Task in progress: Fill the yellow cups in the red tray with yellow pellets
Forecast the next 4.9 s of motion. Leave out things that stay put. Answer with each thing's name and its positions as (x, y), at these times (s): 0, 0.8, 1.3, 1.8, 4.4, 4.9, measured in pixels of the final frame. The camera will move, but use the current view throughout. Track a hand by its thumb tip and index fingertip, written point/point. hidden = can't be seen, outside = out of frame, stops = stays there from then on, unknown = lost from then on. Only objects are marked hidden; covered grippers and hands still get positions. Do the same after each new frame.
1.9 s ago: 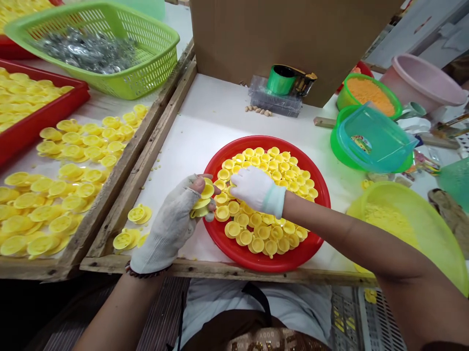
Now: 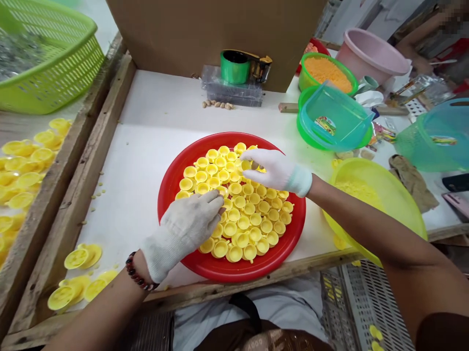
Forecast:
left hand: (217, 211)/(219, 209) (221, 213)/(218, 211) (217, 206)/(216, 205) (197, 139)/(231, 148) unknown
right hand: (247, 172)/(242, 166) (230, 187)/(226, 180) (230, 191)/(231, 189) (227, 187)/(213, 178) outside/(444, 285) unknown

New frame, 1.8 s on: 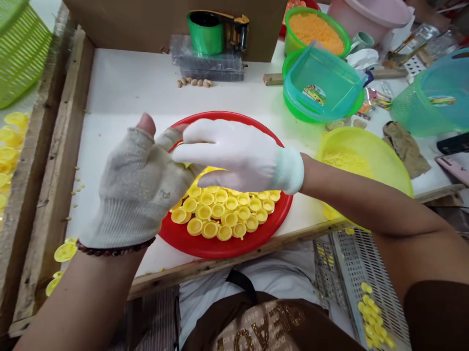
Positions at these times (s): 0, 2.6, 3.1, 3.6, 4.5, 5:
right hand: (199, 167)/(183, 159) (450, 255)/(426, 242) unknown

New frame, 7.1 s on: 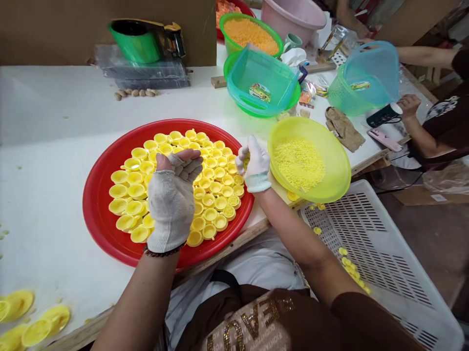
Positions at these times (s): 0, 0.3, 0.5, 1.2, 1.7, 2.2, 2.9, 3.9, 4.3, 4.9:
handful of yellow pellets: (245, 159) (243, 177) (247, 169) (243, 155) (237, 154) hidden hidden hidden hidden hidden
handful of yellow pellets: hidden hidden hidden hidden hidden hidden hidden (229, 135) (224, 130) (220, 132)
left hand: (155, 152)/(193, 153) (158, 153)/(196, 155) (158, 154)/(196, 156) (159, 153)/(195, 155) (161, 153)/(197, 156) (159, 153)/(194, 155) (174, 151)/(199, 156) (161, 152)/(185, 150) (160, 150)/(183, 150) (156, 151)/(181, 151)
right hand: (253, 132)/(246, 152) (250, 150)/(241, 169) (253, 144)/(246, 166) (253, 126)/(244, 148) (247, 124)/(236, 144) (248, 117)/(235, 138) (280, 167)/(288, 160) (230, 105)/(229, 124) (226, 99)/(224, 119) (222, 99)/(219, 124)

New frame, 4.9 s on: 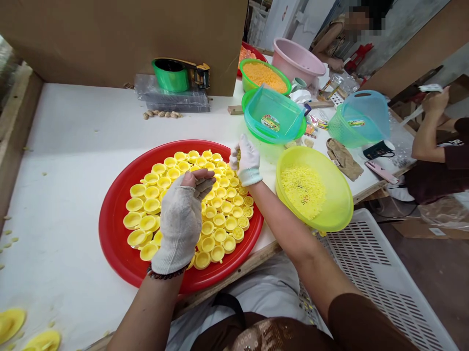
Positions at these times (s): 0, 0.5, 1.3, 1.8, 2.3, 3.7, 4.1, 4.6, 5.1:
handful of yellow pellets: (238, 156) (239, 164) (243, 167) (237, 181) hidden hidden hidden hidden hidden
handful of yellow pellets: hidden hidden hidden hidden hidden (282, 177) (249, 184) (241, 177) (234, 194)
left hand: (191, 173)/(209, 173) (187, 172)/(205, 172) (190, 172)/(208, 173) (190, 173)/(208, 173) (192, 173)/(209, 172) (204, 175)/(217, 176) (200, 174)/(214, 174) stops
right hand: (245, 130)/(238, 149) (246, 139)/(237, 157) (250, 143)/(241, 157) (241, 157)/(234, 169) (244, 168)/(238, 176) (280, 151)/(277, 170) (254, 158)/(247, 174) (247, 150)/(240, 168) (235, 169)/(230, 186)

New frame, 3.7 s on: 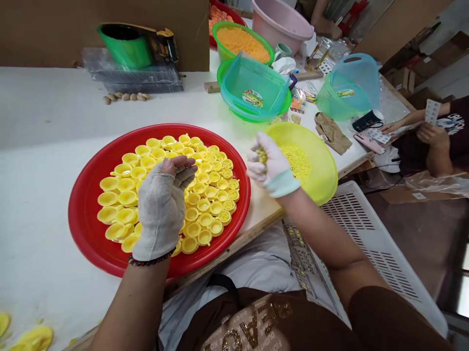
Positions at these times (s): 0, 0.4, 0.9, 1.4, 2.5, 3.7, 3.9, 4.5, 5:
handful of yellow pellets: (261, 156) (228, 167) (218, 160) (210, 178) (224, 192) hidden hidden hidden hidden
handful of yellow pellets: hidden hidden hidden hidden hidden hidden hidden (255, 177) (208, 189)
left hand: (169, 160)/(186, 160) (162, 158)/(182, 159) (160, 159)/(180, 159) (157, 159)/(179, 160) (159, 159)/(181, 161) (166, 161)/(181, 161) (168, 160)/(182, 162) (159, 159)/(176, 161) (152, 160)/(173, 159)
right hand: (256, 127)/(255, 149) (229, 137)/(226, 157) (220, 129)/(216, 150) (207, 151)/(206, 171) (222, 165)/(224, 186) (276, 165)/(282, 158) (268, 176)/(271, 169) (248, 146)/(250, 172) (203, 158)/(204, 178)

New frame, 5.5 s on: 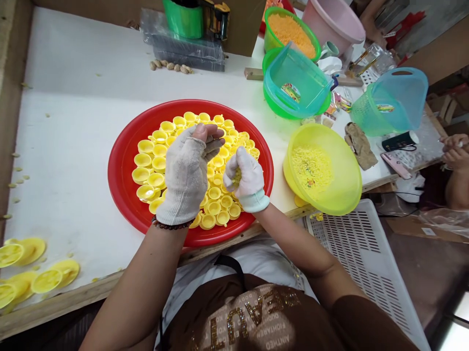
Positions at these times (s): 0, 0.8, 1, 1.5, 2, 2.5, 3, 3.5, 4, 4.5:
handful of yellow pellets: (237, 176) (223, 180) (238, 188) (247, 193) (226, 211) hidden hidden hidden hidden hidden
handful of yellow pellets: hidden hidden hidden hidden hidden hidden hidden hidden (331, 159) (228, 193)
left hand: (203, 124)/(218, 133) (176, 112)/(197, 121) (181, 118)/(201, 123) (187, 118)/(204, 124) (187, 118)/(201, 124) (183, 118)/(201, 124) (192, 121)/(204, 126) (200, 124)/(213, 127) (185, 119)/(201, 126) (153, 271)/(147, 241)
right hand: (240, 148)/(234, 169) (223, 148)/(220, 173) (239, 159)/(237, 183) (249, 164)/(249, 191) (231, 186)/(229, 204) (227, 182)/(223, 197) (289, 172)/(278, 190) (288, 174)/(290, 166) (327, 134)/(325, 153) (222, 158)/(221, 179)

